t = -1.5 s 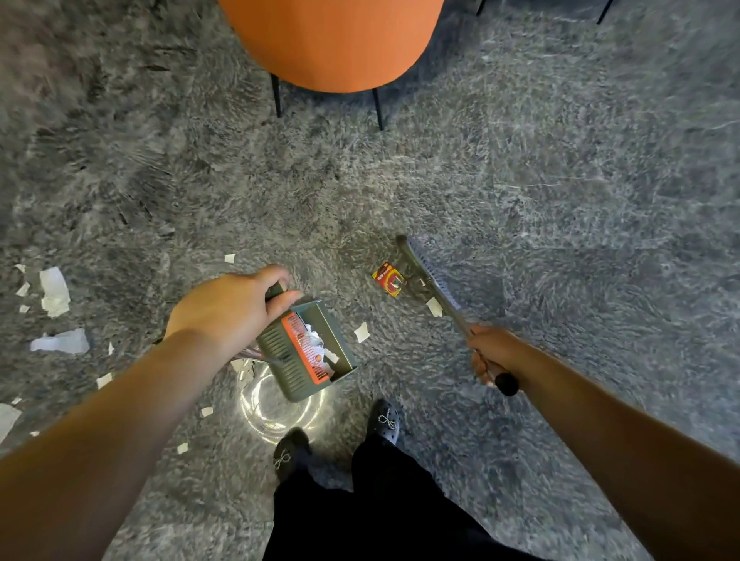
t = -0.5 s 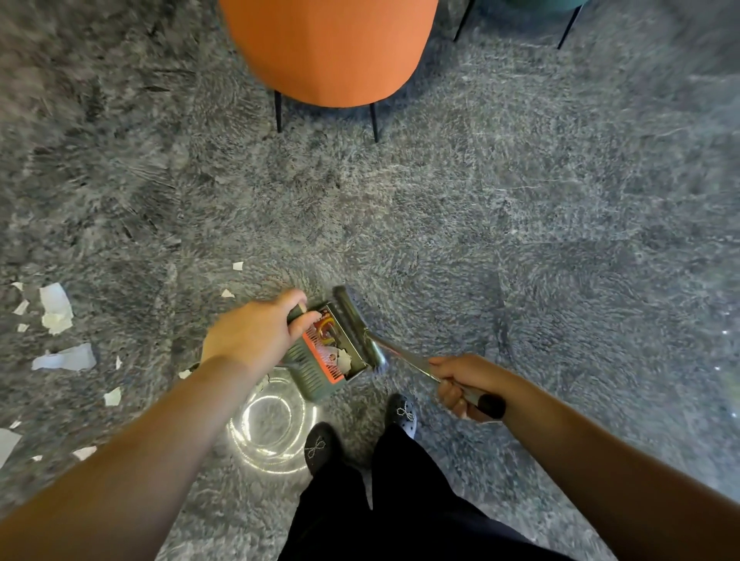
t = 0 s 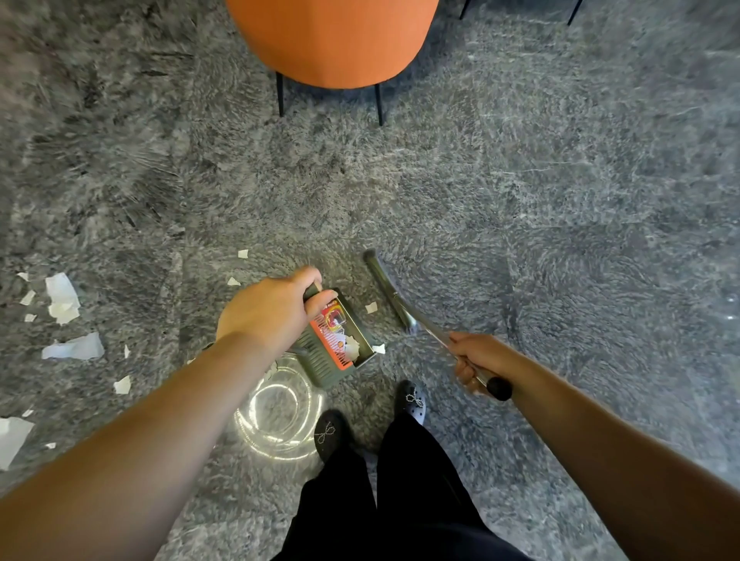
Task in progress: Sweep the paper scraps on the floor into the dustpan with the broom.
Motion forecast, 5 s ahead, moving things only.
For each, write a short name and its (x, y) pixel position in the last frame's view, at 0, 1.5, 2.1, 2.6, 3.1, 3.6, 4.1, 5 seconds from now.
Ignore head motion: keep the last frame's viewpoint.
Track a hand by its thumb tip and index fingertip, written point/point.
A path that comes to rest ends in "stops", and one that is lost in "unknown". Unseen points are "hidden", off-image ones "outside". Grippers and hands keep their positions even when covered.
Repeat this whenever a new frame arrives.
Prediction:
broom with metal handle: (405, 305) (412, 336) (368, 332) (469, 293) (642, 158) outside outside outside
green dustpan with orange comb: (331, 341) (336, 352) (325, 354) (418, 279) (636, 100) outside outside outside
red and yellow wrapper: (333, 317) (351, 329) (333, 330) (423, 252) (641, 79) outside outside hidden
left hand: (329, 289)/(311, 282) (320, 302)/(310, 285) (313, 299)/(304, 283) (395, 225)/(381, 206) (652, 23)/(615, 23) outside outside outside
right hand: (452, 350)/(440, 338) (446, 392)/(434, 380) (436, 389)/(424, 370) (518, 357)/(501, 349) (694, 210)/(675, 204) outside outside outside

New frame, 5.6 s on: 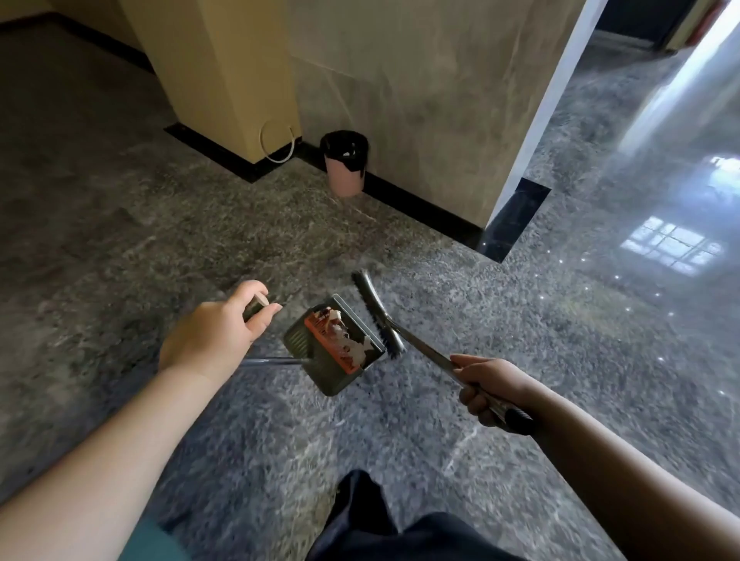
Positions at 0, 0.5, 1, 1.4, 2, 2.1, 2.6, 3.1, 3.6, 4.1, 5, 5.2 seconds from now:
broom with metal handle: (395, 327) (375, 171) (363, 86) (364, 51) (381, 28) (382, 31) (386, 33) (393, 37) (394, 43) stops
green dustpan with orange comb: (332, 345) (330, 162) (328, 70) (330, 29) (359, 4) (361, 3) outside outside (376, 4) (374, 9) (380, 6) outside
left hand: (275, 306)/(261, 296) (287, 117)/(275, 117) (290, 28)/(279, 30) outside outside outside outside outside outside (392, 1)/(393, 5) (398, 0)/(400, 0) outside
right hand: (459, 375)/(445, 356) (419, 187)/(412, 183) (397, 101)/(396, 101) (392, 65)/(391, 67) (407, 39)/(401, 41) (408, 40)/(403, 44) (413, 42)/(411, 48) (416, 46)/(412, 50) (415, 53)/(411, 61) (418, 55)/(413, 61) stops

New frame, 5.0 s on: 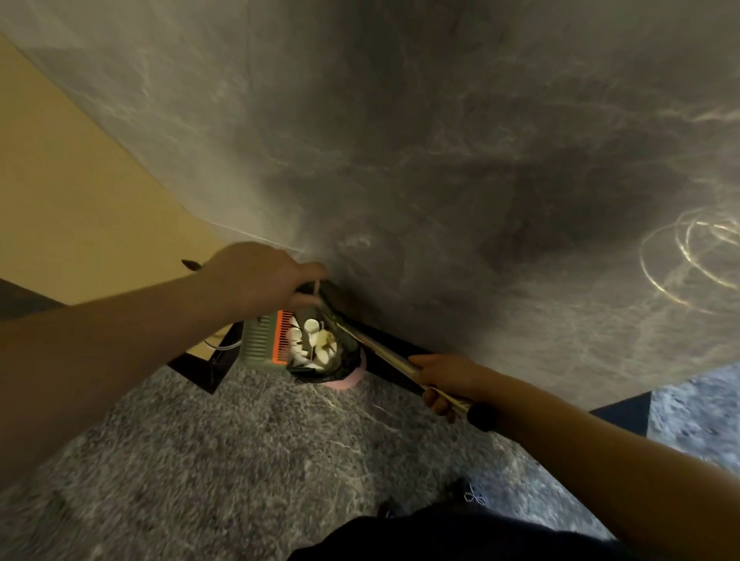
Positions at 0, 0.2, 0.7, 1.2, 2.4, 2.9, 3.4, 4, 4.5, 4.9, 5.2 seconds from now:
broom with metal handle: (356, 334) (359, 334) (365, 340) (377, 344) (259, 484) outside outside hidden hidden hidden hidden
green dustpan with orange comb: (277, 338) (278, 324) (278, 328) (282, 335) outside outside outside hidden hidden hidden hidden
left hand: (321, 298)/(329, 268) (317, 281)/(323, 249) (336, 290)/(341, 262) (355, 302)/(358, 280) outside outside outside unknown
right hand: (418, 376)/(406, 362) (421, 376)/(409, 355) (420, 382)/(408, 361) (424, 381)/(409, 363) outside/(329, 514) outside outside unknown

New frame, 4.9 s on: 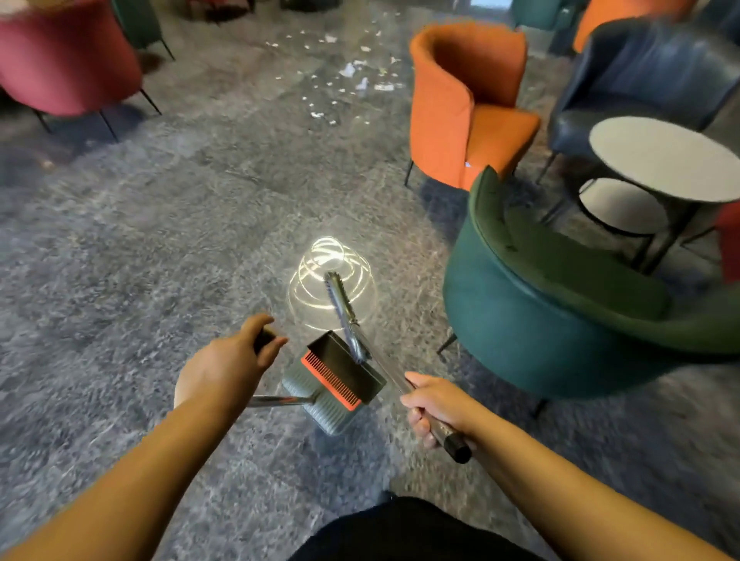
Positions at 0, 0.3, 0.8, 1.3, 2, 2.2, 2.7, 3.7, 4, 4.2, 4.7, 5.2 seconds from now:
broom with metal handle: (360, 335) (325, 241) (292, 148) (289, 82) (273, 42) (277, 34) outside (313, 14) (311, 19) (307, 20) (284, 17) (293, 10)
green dustpan with orange comb: (332, 383) (300, 263) (258, 156) (261, 83) (248, 29) (254, 22) outside outside (283, 1) (282, 1) (274, 0) outside
left hand: (277, 329)/(266, 310) (240, 236)/(226, 227) (216, 127)/(209, 124) (227, 62)/(219, 61) (226, 10)/(221, 10) (232, 4)/(227, 5) outside outside outside outside outside outside
right hand: (401, 393)/(405, 366) (360, 286)/(357, 274) (316, 180)/(308, 173) (308, 104)/(304, 103) (286, 53)/(289, 57) (288, 43)/(291, 48) (296, 13)/(293, 8) (314, 16)/(319, 23) (312, 19)/(314, 26) (306, 20)/(307, 27) (286, 15)/(289, 23) (295, 9)/(301, 18)

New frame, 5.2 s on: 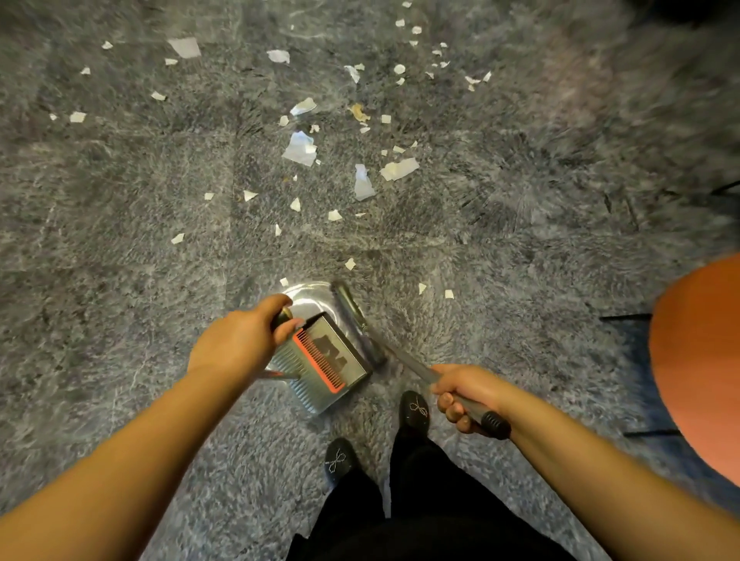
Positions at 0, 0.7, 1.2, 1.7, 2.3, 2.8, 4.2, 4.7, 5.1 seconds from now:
broom with metal handle: (372, 334) (514, 239) (511, 230) (482, 247) (404, 285) (338, 290) (295, 246) (207, 301) (194, 297)
green dustpan with orange comb: (318, 363) (447, 242) (459, 212) (449, 229) (381, 294) (245, 341) (185, 268) (152, 301) (130, 319)
left hand: (301, 315)/(291, 296) (450, 204)/(434, 192) (450, 178)/(431, 170) (454, 196)/(433, 188) (355, 234)/(341, 221) (196, 294)/(179, 274) (161, 218)/(157, 210) (122, 250)/(118, 239) (75, 280)/(81, 264)
right hand: (437, 389)/(429, 365) (558, 282)/(546, 273) (541, 283)/(532, 273) (509, 294)/(502, 289) (462, 332)/(456, 318) (392, 330)/(391, 312) (334, 272)/(330, 270) (259, 317)/(247, 308) (260, 317)/(258, 309)

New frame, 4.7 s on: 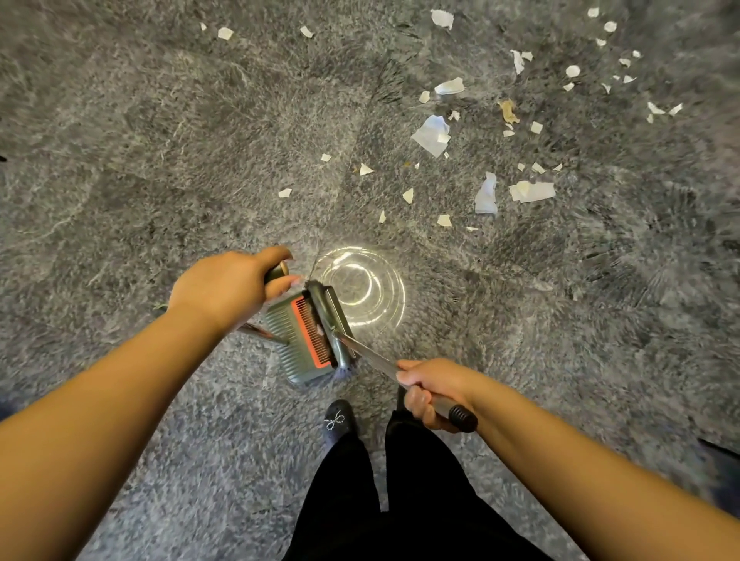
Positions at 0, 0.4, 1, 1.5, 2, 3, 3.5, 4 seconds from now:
broom with metal handle: (349, 341) (339, 333) (392, 221) (457, 117) (425, 115) (381, 112) (399, 139) (356, 120)
green dustpan with orange comb: (305, 335) (283, 353) (311, 225) (360, 99) (357, 65) (310, 76) stops
left hand: (295, 275)/(287, 249) (248, 301)/(247, 269) (275, 191)/(268, 170) (347, 48)/(341, 44) (340, 14)/(335, 15) (317, 18)/(325, 26) (321, 24)/(326, 25) (325, 18)/(331, 23)
right hand: (400, 382)/(390, 367) (409, 392)/(400, 369) (444, 295)/(436, 269) (492, 165)/(492, 158) (453, 152)/(449, 148) (410, 170)/(419, 170) (406, 183)/(410, 178) (393, 168)/(396, 168)

